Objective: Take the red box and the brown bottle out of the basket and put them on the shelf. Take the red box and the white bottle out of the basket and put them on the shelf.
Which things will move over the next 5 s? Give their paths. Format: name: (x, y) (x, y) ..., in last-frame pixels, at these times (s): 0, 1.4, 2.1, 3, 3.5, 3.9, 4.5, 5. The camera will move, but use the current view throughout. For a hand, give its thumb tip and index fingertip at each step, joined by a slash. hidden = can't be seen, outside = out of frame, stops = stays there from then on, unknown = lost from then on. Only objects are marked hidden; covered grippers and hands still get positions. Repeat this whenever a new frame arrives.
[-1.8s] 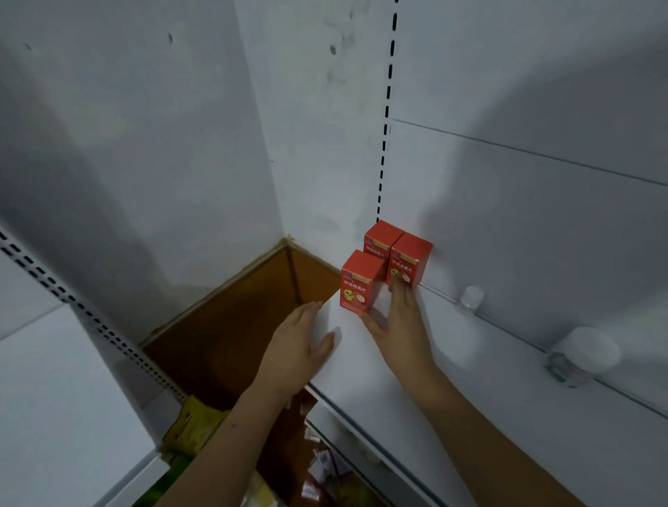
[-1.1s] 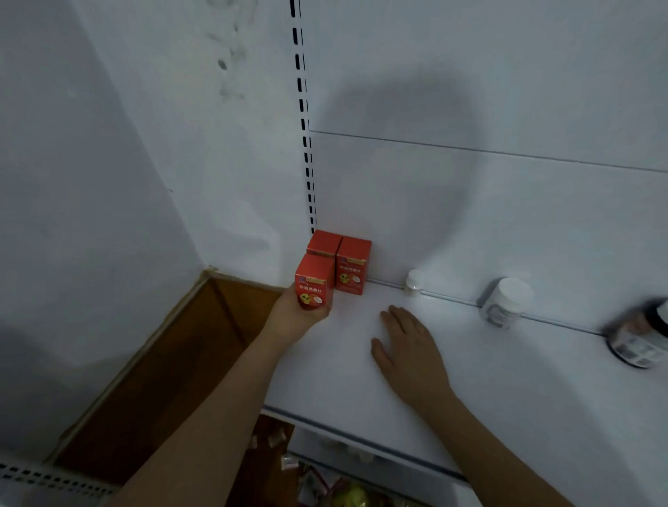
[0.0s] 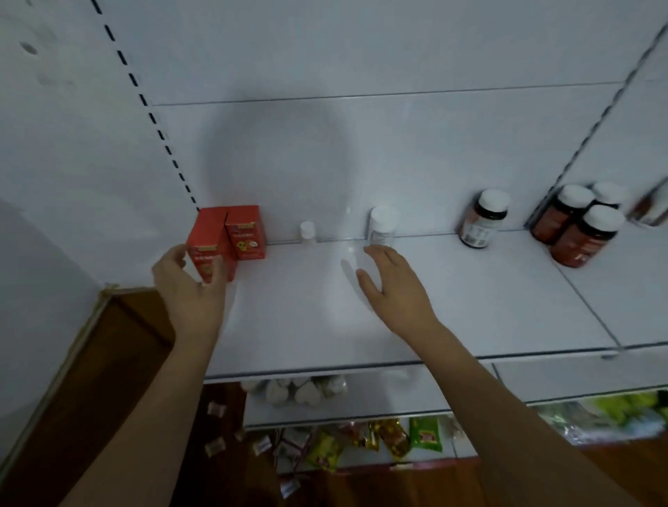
left hand: (221, 257)/(187, 248) outside outside outside outside outside outside outside
right hand: (358, 271)/(366, 249) outside outside outside outside outside outside outside

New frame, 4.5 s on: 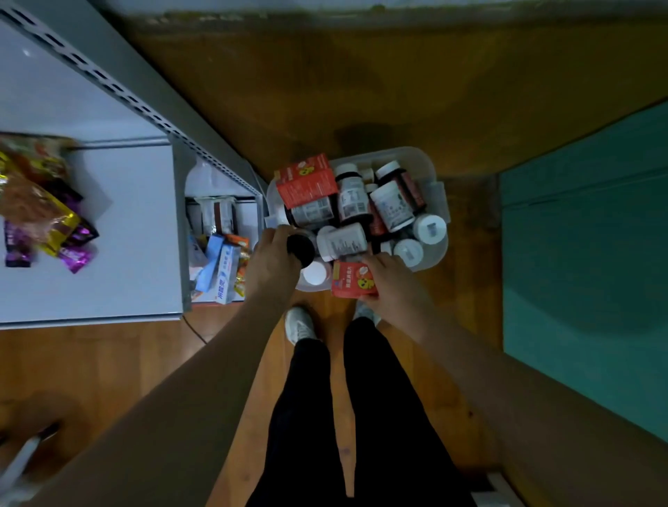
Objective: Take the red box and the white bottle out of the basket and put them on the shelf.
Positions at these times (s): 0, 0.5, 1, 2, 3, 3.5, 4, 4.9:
red box: (354, 279) (355, 276) (390, 256) hidden hidden hidden hidden hidden
brown bottle with white cap and pink label: (301, 249) (302, 250) (259, 248) hidden hidden hidden hidden hidden
left hand: (293, 260)/(293, 235) (309, 268)/(295, 230) (273, 254)/(251, 243) unknown
right hand: (360, 297)/(361, 255) (357, 293)/(362, 257) (386, 281)/(403, 244) unknown

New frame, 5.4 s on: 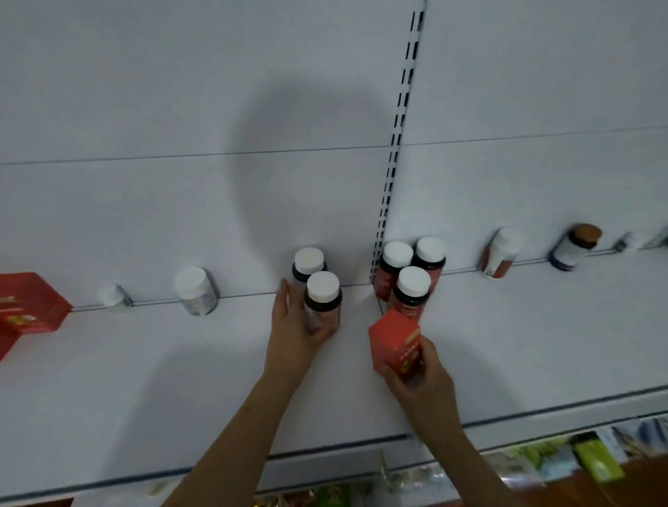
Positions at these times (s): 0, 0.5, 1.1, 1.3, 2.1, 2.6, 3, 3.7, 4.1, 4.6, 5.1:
red box: (396, 344) (394, 344) (394, 345) (382, 341) (28, 349) (36, 355) (11, 337) (9, 335) (9, 335) hidden hidden
brown bottle with white cap and pink label: (323, 301) (335, 288) (336, 276) (338, 280) (338, 280) (338, 280) (338, 280) (338, 280) (338, 280) (338, 280) hidden
left hand: (337, 322)/(295, 283) (356, 313)/(279, 288) (336, 302)/(278, 281) (315, 335)/(272, 300) (2, 447)/outside (9, 445)/outside (12, 442)/outside (23, 434)/outside (326, 351)/(311, 301) outside outside
right hand: (380, 368)/(401, 338) (380, 365)/(402, 339) (380, 363)/(401, 337) (366, 361)/(386, 334) outside/(32, 334) (54, 375)/(59, 359) (14, 364)/(39, 352) (30, 338)/(70, 312) (328, 213)/(358, 164) outside unknown

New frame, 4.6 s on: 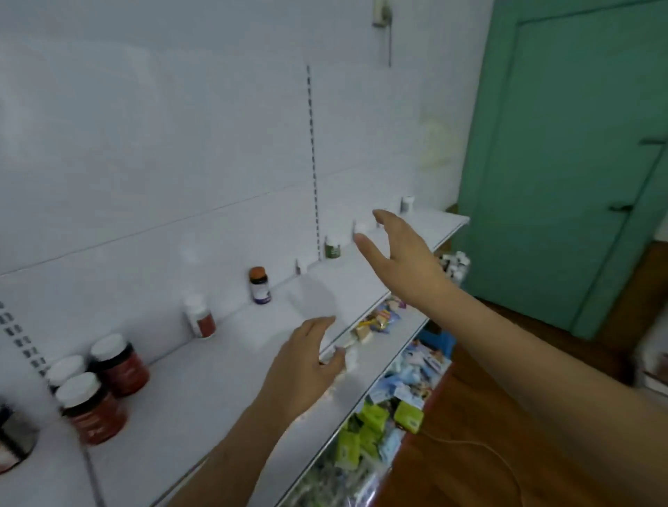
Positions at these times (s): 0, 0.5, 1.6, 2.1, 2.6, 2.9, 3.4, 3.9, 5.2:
red box: hidden (431, 264) (431, 264) (431, 264) (431, 264) (431, 264) (431, 264) (431, 273) (479, 200)
white bottle: hidden hidden (448, 258) (448, 258) (448, 258) (448, 258) (448, 258) (446, 260) (467, 176)
left hand: (344, 348)/(336, 316) (481, 321)/(478, 299) (530, 229)/(525, 224) (505, 223)/(497, 223) (461, 238)/(451, 240) (452, 233)/(442, 243) (440, 253)/(430, 260) (439, 265)/(426, 265) (486, 181)/(476, 188)
right hand: (358, 234)/(375, 207) (539, 234)/(559, 220) (560, 177)/(563, 175) (531, 184)/(530, 181) (484, 199)/(480, 196) (463, 215)/(457, 215) (451, 246)/(442, 247) (448, 261)/(439, 258) (463, 178)/(460, 176)

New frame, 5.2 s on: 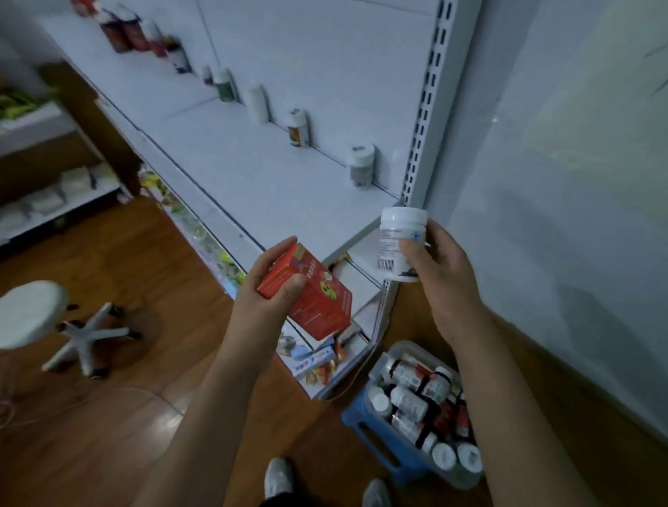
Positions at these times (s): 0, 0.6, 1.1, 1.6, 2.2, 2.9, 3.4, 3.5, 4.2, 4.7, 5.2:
red box: (307, 292) outside outside outside outside (13, 29) (52, 20) (56, 18) (64, 19) stops
white bottle: (402, 244) (20, 195) (5, 131) (12, 66) outside (46, 17) (85, 19) (86, 18) (104, 24) (116, 20) (106, 15)
left hand: (309, 272)/(296, 246) outside outside outside outside (2, 9)/(17, 23) (50, 11)/(56, 11) (56, 11)/(60, 8) (61, 28)/(67, 19) (62, 28)/(73, 21) (60, 18)/(72, 18)
right hand: (399, 238)/(402, 221) (4, 191)/(41, 172) outside/(18, 116) (1, 60)/(25, 61) outside (43, 18)/(54, 8) (84, 24)/(91, 16) (85, 24)/(93, 15) (100, 35)/(109, 34) (112, 31)/(122, 32) (64, 27)/(73, 16)

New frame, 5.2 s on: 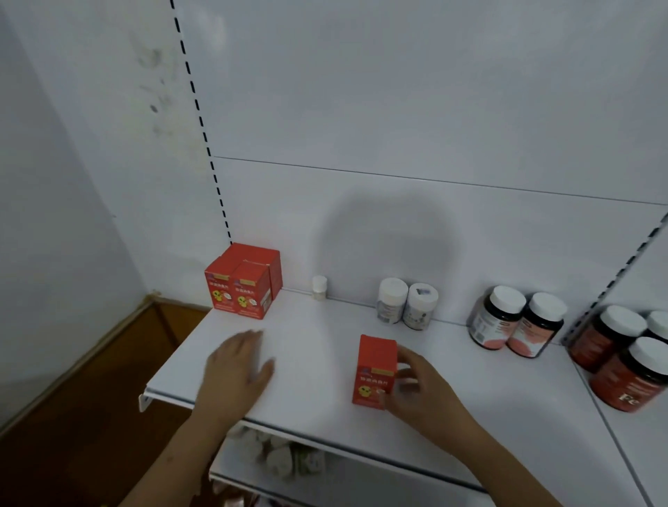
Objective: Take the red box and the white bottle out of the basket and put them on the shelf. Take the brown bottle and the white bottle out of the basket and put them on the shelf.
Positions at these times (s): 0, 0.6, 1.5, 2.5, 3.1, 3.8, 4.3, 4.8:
red box: (376, 372) (225, 327) (211, 307) (208, 302) hidden hidden hidden hidden
left hand: (274, 357)/(260, 333) (219, 356)/(197, 344) (233, 326)/(211, 319) (249, 368)/(219, 338) outside unknown
right hand: (379, 394)/(385, 350) (218, 349)/(232, 320) (284, 362)/(301, 343) (310, 342)/(321, 316) outside unknown

